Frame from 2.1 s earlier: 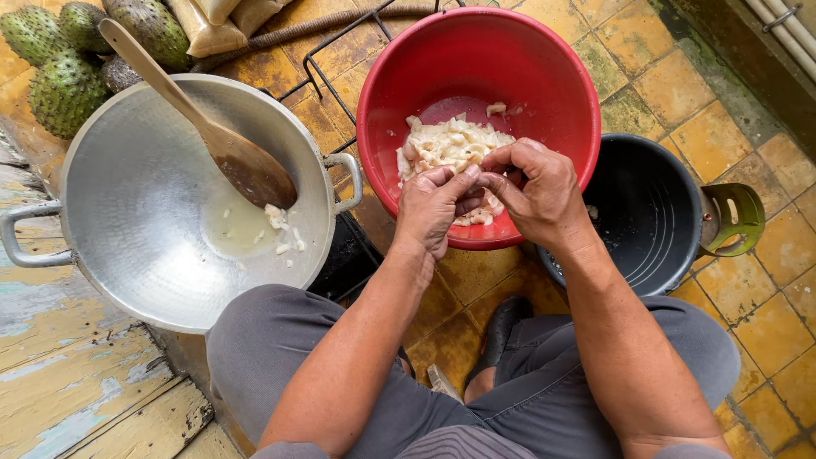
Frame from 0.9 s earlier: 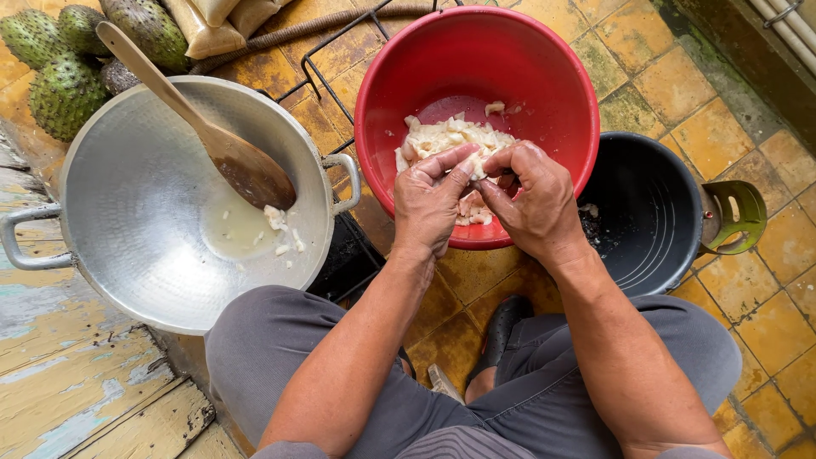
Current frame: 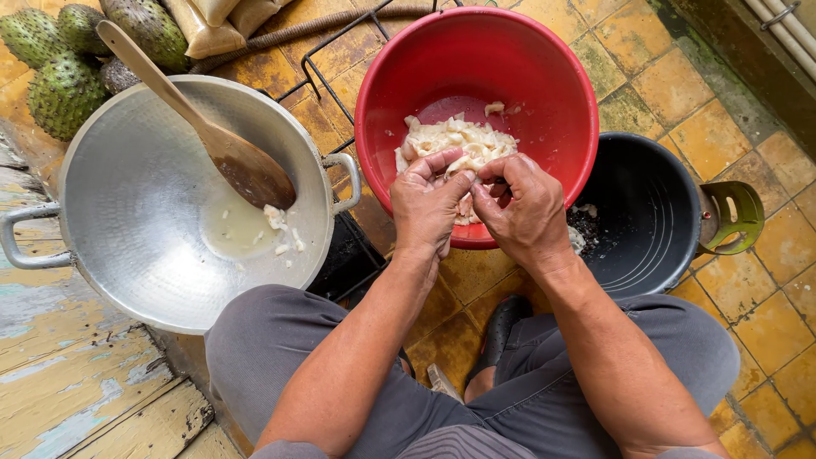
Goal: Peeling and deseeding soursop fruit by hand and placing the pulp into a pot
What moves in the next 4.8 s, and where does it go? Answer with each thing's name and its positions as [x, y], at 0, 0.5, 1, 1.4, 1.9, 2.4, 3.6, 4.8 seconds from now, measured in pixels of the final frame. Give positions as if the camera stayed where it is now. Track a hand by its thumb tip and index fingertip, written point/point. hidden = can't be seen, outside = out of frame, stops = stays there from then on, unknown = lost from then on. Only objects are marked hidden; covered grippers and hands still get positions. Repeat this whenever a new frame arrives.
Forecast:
left hand: [474, 176]/[458, 154] [476, 184]/[457, 159] [448, 156]/[446, 147] [462, 162]/[446, 139] [453, 159]/[447, 151] [471, 171]/[452, 139] [411, 143]/[416, 117] [373, 133]/[437, 127]
right hand: [473, 186]/[480, 176] [472, 185]/[480, 182] [505, 169]/[506, 164] [512, 166]/[512, 160] [486, 177]/[489, 166] [508, 170]/[505, 158] [482, 163]/[483, 162] [597, 168]/[602, 165]

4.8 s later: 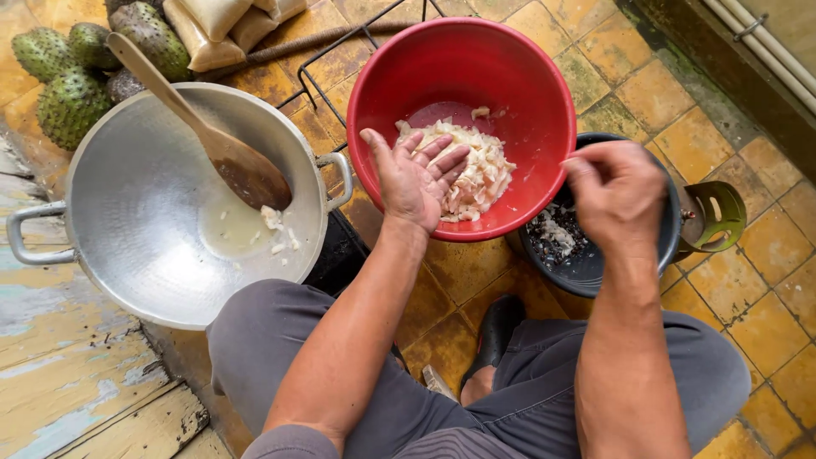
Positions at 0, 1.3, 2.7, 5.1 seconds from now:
left hand: [362, 136]/[424, 131] [30, 154]/[175, 92] outside/[62, 146] outside/[13, 149]
right hand: [574, 164]/[578, 160] [298, 185]/[288, 184] [288, 238]/[279, 246] unknown

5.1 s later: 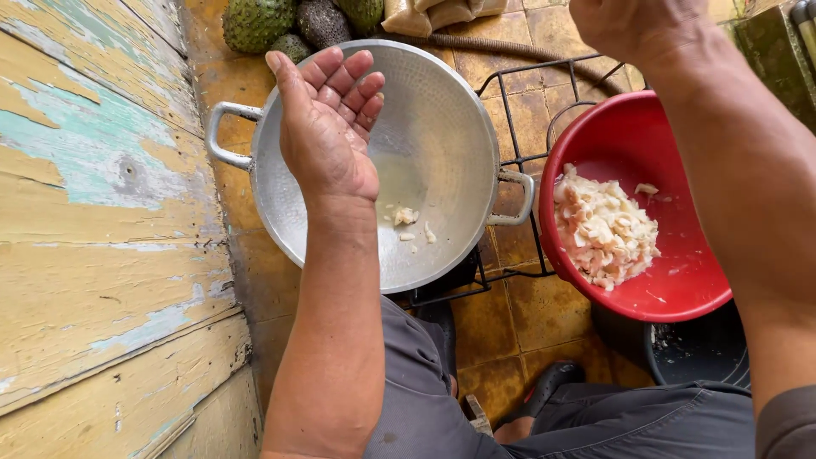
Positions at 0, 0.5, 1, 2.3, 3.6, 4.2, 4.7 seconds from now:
wooden spatula: hidden [561, 70] [544, 84] [544, 101] stops
left hand: [268, 68]/[336, 55] [169, 134]/[249, 80] [172, 127]/[254, 73] [189, 120]/[273, 77] [427, 94]/[453, 100] [582, 226]/[573, 235] [546, 254]/[530, 243]

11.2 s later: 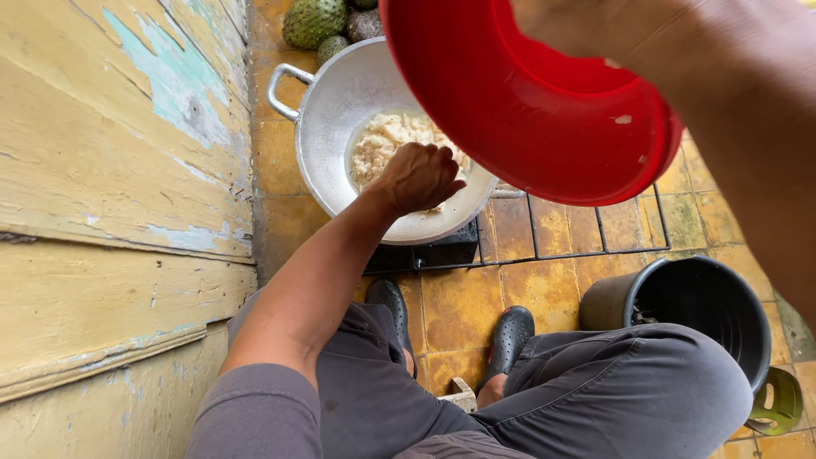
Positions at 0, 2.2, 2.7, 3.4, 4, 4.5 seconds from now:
red plastic basin: hidden hidden hidden [660, 189] [633, 201] [644, 217]
left hand: [460, 180]/[440, 173] [429, 187]/[432, 189] [451, 184]/[457, 167] [437, 188]/[423, 147] [455, 185]/[443, 179] [460, 178]/[452, 144]

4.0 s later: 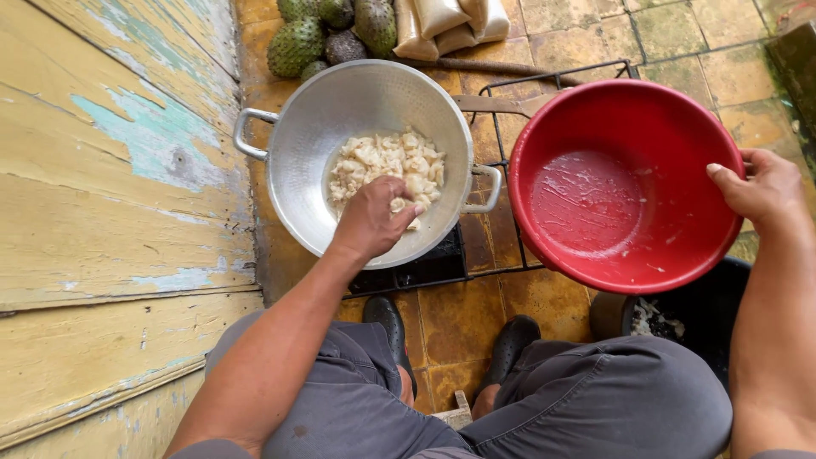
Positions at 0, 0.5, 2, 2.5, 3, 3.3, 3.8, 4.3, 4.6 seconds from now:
red plastic basin: [626, 185] [639, 198] stops
large dark-speckled green soursop: [375, 24] [375, 24] [379, 41] [385, 35] [381, 30] [386, 11] outside [641, 110] [627, 151]
left hand: [419, 206]/[409, 200] [427, 195]/[418, 161] unknown
right hand: [722, 173]/[733, 159] [517, 190]/[511, 155] [372, 62]/[397, 20] [385, 61]/[410, 17] [380, 30]/[405, 12] [392, 12]/outside [555, 11]/outside [667, 112]/[651, 106] [675, 149]/[647, 153]

